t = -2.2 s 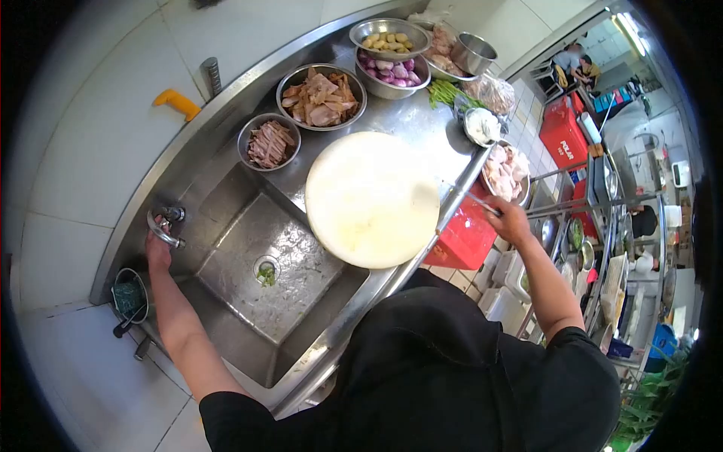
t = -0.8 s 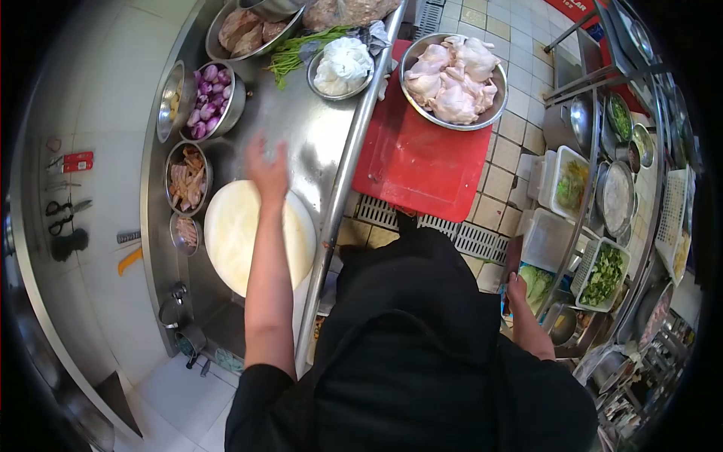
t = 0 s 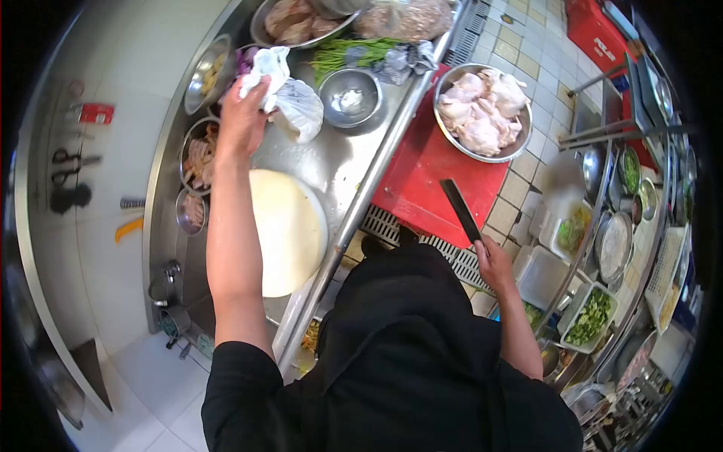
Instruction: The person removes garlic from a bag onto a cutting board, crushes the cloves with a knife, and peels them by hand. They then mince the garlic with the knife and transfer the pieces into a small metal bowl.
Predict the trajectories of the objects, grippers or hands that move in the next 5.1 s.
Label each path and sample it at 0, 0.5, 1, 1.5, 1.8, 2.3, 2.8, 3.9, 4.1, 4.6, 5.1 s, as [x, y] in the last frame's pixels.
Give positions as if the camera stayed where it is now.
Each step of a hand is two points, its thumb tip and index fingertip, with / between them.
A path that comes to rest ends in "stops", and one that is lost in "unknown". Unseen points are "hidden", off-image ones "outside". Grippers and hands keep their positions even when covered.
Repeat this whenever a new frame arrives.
cleaver with wooden handle: [462, 212] [296, 191] [262, 200] stops
white plastic bag of garlic: [282, 95] [221, 242] [244, 242] [232, 248] [223, 261] [227, 261] [219, 275] [224, 286] [226, 286] [229, 278] [222, 276]
small metal bowl: [350, 97] [350, 97] [350, 97] [311, 82] [319, 101] [323, 149] [319, 153] stops
left hand: [264, 80]/[266, 71] [207, 245]/[203, 232] [261, 262]/[255, 245] [241, 272]/[230, 265] [219, 273]/[211, 270] [219, 270]/[216, 265] [195, 268]/[202, 260] [178, 339]/[175, 330] [229, 308]/[232, 304] [214, 285]/[210, 273] [191, 283]/[162, 265]
right hand: [478, 243]/[477, 235] [318, 217]/[308, 199] [322, 161]/[323, 141] [338, 85]/[328, 97] [340, 111]/[334, 125] [352, 174]/[349, 158] [234, 279]/[235, 266] [225, 276]/[229, 272] [227, 275]/[231, 266] [250, 283]/[247, 276] [260, 257]/[267, 255]

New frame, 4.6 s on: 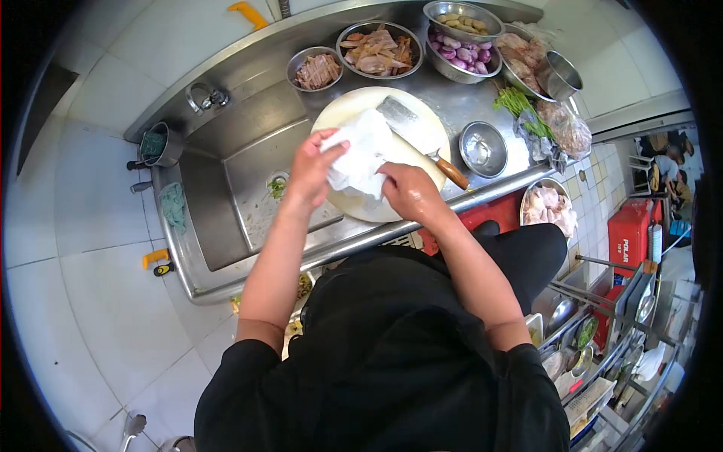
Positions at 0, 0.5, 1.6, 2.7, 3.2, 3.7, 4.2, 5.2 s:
cleaver with wooden handle: [415, 133] [415, 133] [415, 133] hidden hidden [443, 128] [503, 134] [495, 134]
white plastic bag of garlic: [359, 155] [380, 146] [379, 154] [365, 113] [377, 124] [368, 129] [376, 120] [367, 123]
left hand: [346, 145]/[342, 130] [363, 118]/[341, 68] [322, 114]/[334, 115] [313, 85]/[326, 82] [363, 139]/[362, 118] [378, 172]/[392, 154] [386, 137]/[389, 119] [419, 173]/[408, 163]
right hand: [384, 179]/[382, 171] [435, 171]/[429, 174] [442, 147]/[416, 145] [407, 107]/[396, 106] [439, 139]/[450, 130] [471, 165]/[476, 151] [513, 192]/[518, 182] [517, 172]/[509, 165]

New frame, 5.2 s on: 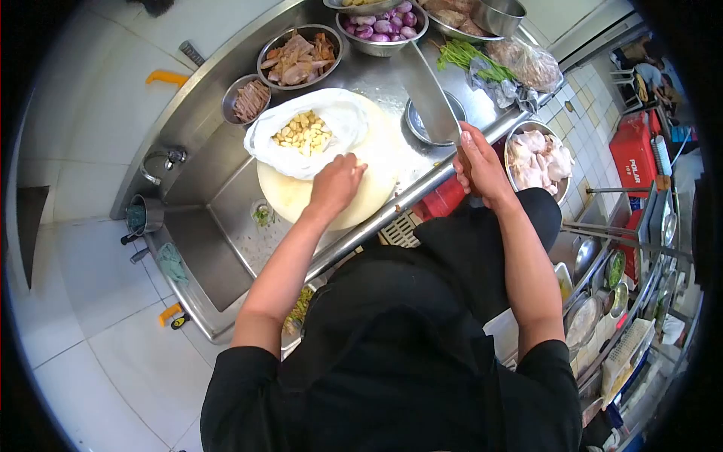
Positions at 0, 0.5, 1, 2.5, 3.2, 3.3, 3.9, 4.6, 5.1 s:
cleaver with wooden handle: [430, 98] [406, 158] [390, 190] [389, 181] [381, 190] [380, 190] [383, 171] [377, 187] [372, 192]
handful of garlic cloves: hidden [342, 178] [321, 180] [340, 185] [318, 186] [318, 186] [322, 183] [332, 184] hidden
left hand: [363, 169]/[351, 162] [341, 186]/[336, 169] [384, 154]/[382, 136] [337, 192]/[341, 180] [378, 150]/[374, 129] [382, 151]/[377, 127] [310, 183]/[313, 172] [316, 180]/[324, 170] [353, 144]/[349, 131]
right hand: [461, 134]/[455, 127] [422, 211]/[426, 184] [397, 222]/[391, 198] [409, 215]/[401, 188] [392, 220]/[379, 193] [392, 220]/[378, 194] [401, 206]/[394, 181] [398, 223]/[390, 196] [382, 225]/[370, 200]

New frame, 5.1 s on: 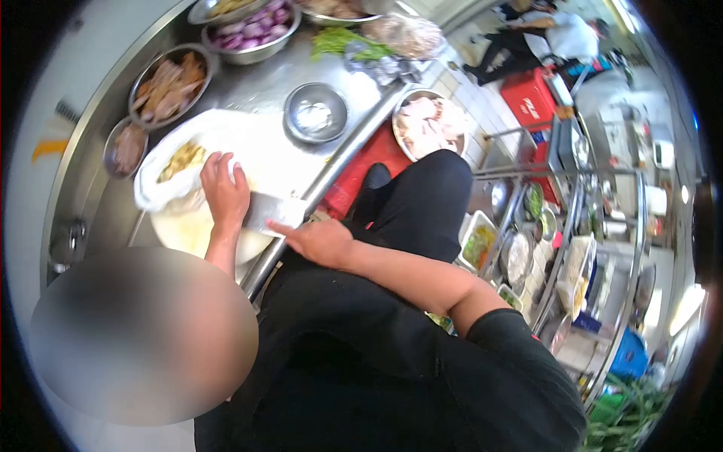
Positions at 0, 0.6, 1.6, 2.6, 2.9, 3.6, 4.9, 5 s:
cleaver with wooden handle: [269, 212] [270, 204] [257, 222] [254, 208] [251, 207] [258, 225] [275, 189] [275, 197]
handful of garlic cloves: hidden hidden hidden hidden [232, 227] hidden [236, 213] [235, 215]
left hand: [237, 167]/[230, 155] [254, 159]/[233, 141] [214, 203]/[202, 190] [228, 173]/[218, 151] [194, 192]/[196, 185] [254, 183]/[241, 162] [234, 221]/[232, 208] [217, 213]/[212, 200]
right hand: [289, 243]/[270, 221] [288, 229]/[268, 213] [284, 252]/[267, 229] [273, 231]/[253, 214] [287, 231]/[266, 210] [281, 244]/[258, 228] [309, 225]/[291, 196] [304, 231]/[290, 203]

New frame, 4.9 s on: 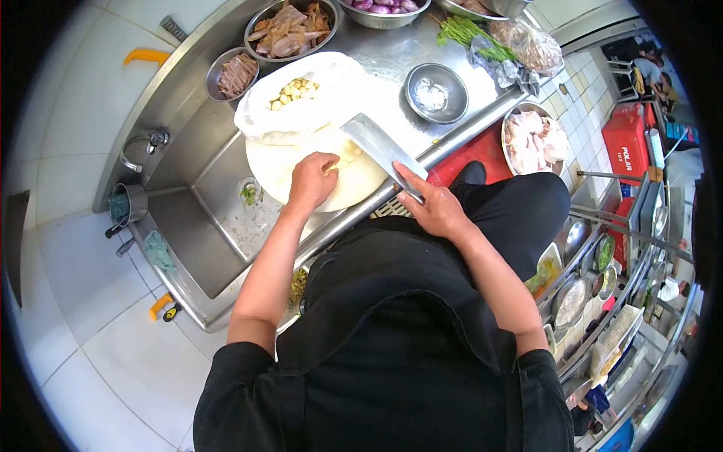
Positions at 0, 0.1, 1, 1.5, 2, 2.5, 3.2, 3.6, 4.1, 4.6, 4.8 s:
cleaver with wooden handle: [385, 150] [383, 157] [370, 159] [373, 160] [379, 154] [398, 151] [359, 176] [349, 182] [349, 179] [359, 159] [393, 149]
left hand: [332, 168]/[334, 156] [319, 155]/[317, 142] [346, 109]/[343, 98] [365, 156]/[360, 149] [335, 164]/[328, 139] [341, 151]/[343, 136] [309, 189]/[303, 177] [338, 145]/[323, 126] [337, 143]/[324, 122] [310, 187]/[309, 179] [320, 174]/[318, 164]
right hand: [407, 194]/[399, 162] [400, 199]/[395, 168] [386, 196]/[383, 164] [387, 200]/[381, 173] [400, 188]/[397, 159] [417, 185]/[408, 174] [393, 211]/[381, 192] [375, 209]/[354, 192] [379, 204]/[355, 190] [397, 188]/[390, 168] [419, 177]/[415, 166]

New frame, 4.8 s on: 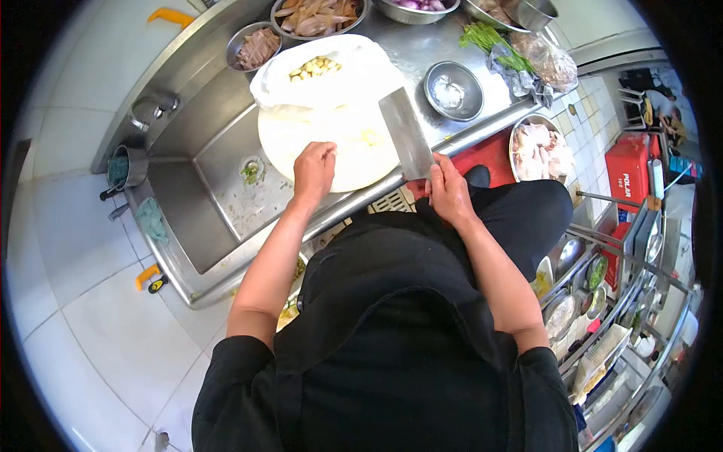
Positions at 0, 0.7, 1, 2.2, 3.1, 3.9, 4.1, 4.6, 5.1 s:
cleaver with wooden handle: [408, 137] [395, 149] [471, 111] [496, 86] [494, 90] [479, 90] [476, 91] stops
white plastic bag of garlic: [314, 73] [314, 73] [314, 73] [314, 73] [315, 62] [312, 70] [302, 64] [293, 60] [299, 63]
handful of garlic cloves: [368, 138] [386, 140] [459, 100] [450, 97] stops
handful of garlic cloves: hidden hidden hidden hidden [313, 102] [359, 127] [346, 129] stops
left hand: [331, 153]/[330, 143] [384, 115]/[380, 105] [463, 74]/[459, 70] [342, 109]/[340, 82] [319, 51]/[304, 55] [369, 128]/[361, 117] [341, 94]/[337, 94] [301, 104]/[317, 93] [330, 118]/[335, 101]
right hand: [431, 167]/[428, 156] [410, 169]/[402, 162] [484, 138]/[476, 128] [509, 109]/[502, 103] [507, 114]/[499, 108] [494, 115]/[488, 109] [492, 115]/[485, 109] [492, 119]/[487, 112] [487, 118]/[482, 112]

